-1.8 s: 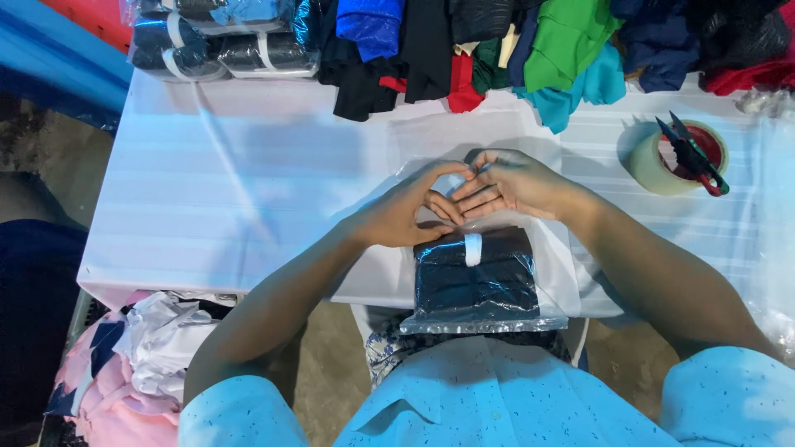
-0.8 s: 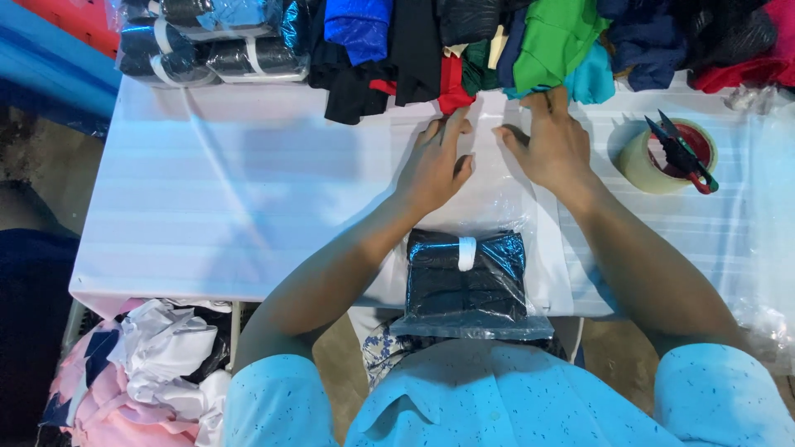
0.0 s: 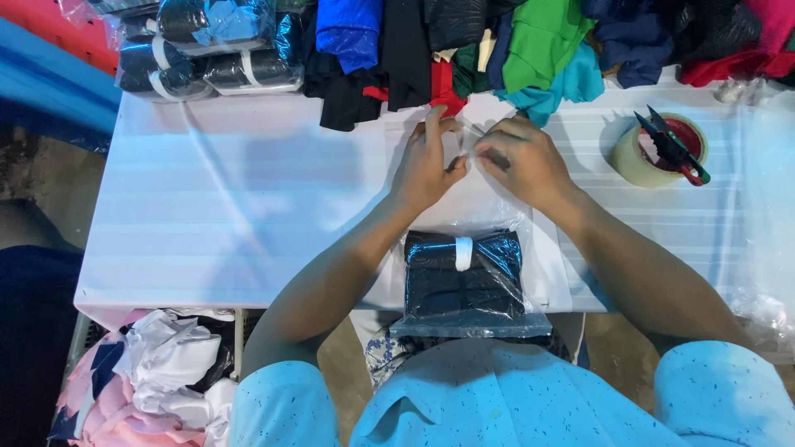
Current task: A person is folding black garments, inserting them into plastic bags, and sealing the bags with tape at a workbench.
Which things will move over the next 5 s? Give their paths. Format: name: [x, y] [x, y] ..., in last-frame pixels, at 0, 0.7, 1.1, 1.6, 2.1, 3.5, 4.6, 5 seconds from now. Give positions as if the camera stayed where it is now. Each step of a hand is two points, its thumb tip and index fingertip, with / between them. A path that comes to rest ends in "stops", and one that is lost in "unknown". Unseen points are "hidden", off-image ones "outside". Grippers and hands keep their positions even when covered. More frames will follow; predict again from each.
left hand: [460, 157]/[447, 107] [453, 141]/[452, 101] [464, 146]/[449, 105] [463, 152]/[447, 100] [424, 135]/[417, 97] [442, 161]/[450, 117] [437, 167]/[454, 114] [434, 169]/[455, 116]
right hand: [482, 158]/[478, 149] [481, 153]/[471, 152] [481, 154]/[475, 147] [486, 155]/[469, 140] [472, 149]/[459, 131] [470, 148]/[460, 123] [470, 161]/[464, 144] [470, 161]/[458, 146]

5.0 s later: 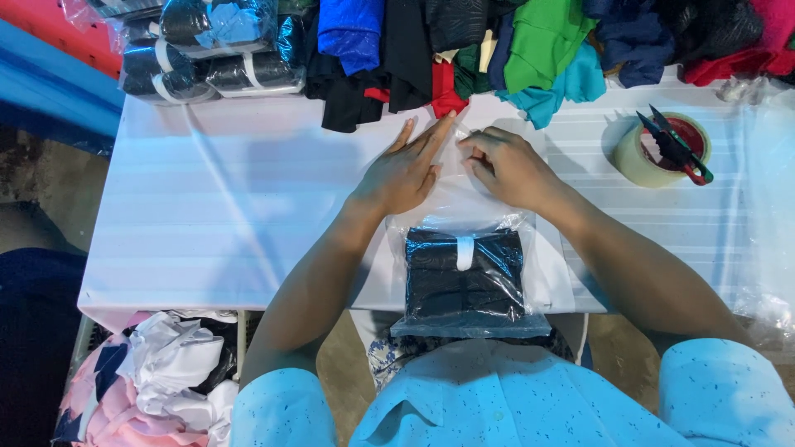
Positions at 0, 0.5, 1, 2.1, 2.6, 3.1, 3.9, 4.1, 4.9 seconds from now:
left hand: [436, 168]/[456, 115] [438, 170]/[458, 113] [440, 171]/[459, 114] [442, 144]/[464, 77] [464, 146]/[468, 80] [476, 152]/[469, 81] [475, 149]/[473, 89] [475, 150]/[464, 81] [459, 136]/[478, 103]
right hand: [471, 161]/[459, 145] [463, 163]/[461, 142] [463, 159]/[461, 140] [457, 173]/[464, 133] [465, 175]/[476, 137] [494, 135]/[492, 116] [485, 93]/[481, 91] [501, 98]/[500, 103] [477, 158]/[470, 160]

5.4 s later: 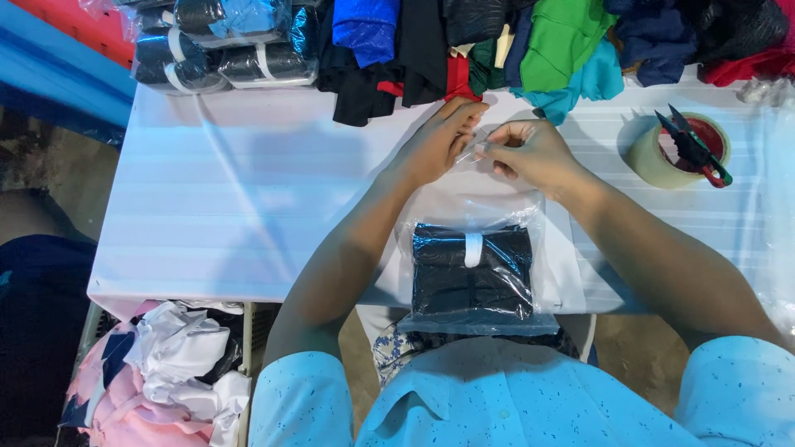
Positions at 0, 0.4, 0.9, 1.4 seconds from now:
left hand: [476, 132]/[493, 103] [472, 133]/[489, 106] [470, 134]/[491, 110] [478, 151]/[488, 106]
right hand: [490, 152]/[486, 149] [479, 161]/[478, 154] [472, 165]/[469, 165] [462, 170]/[464, 164]

